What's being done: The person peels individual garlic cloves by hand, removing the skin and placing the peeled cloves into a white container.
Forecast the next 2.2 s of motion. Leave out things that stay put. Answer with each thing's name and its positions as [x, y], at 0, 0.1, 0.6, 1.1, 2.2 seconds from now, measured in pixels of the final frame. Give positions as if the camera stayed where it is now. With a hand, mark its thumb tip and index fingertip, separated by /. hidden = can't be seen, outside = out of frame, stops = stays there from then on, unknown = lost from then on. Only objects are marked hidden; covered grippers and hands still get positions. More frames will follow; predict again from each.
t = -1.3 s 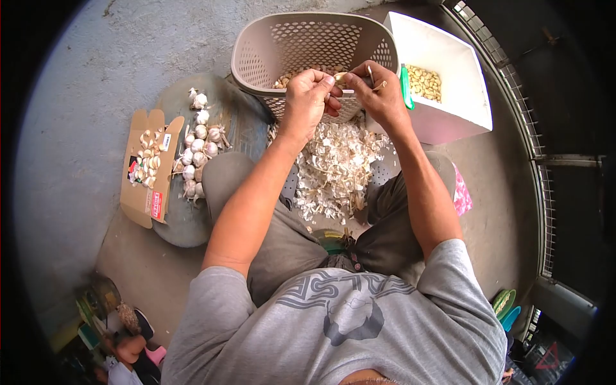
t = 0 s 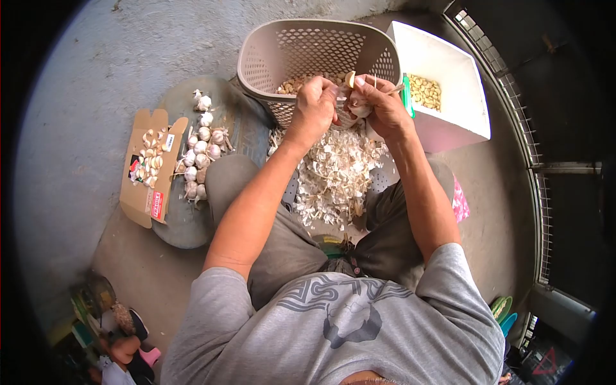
left hand: [337, 86]/[339, 94] [341, 90]/[340, 97] [346, 92]/[348, 83] [345, 92]/[342, 92] [345, 90]/[343, 88]
right hand: [358, 78]/[351, 85] [360, 77]/[352, 83] [352, 81]/[349, 91] [347, 89]/[348, 94] [355, 80]/[357, 82]

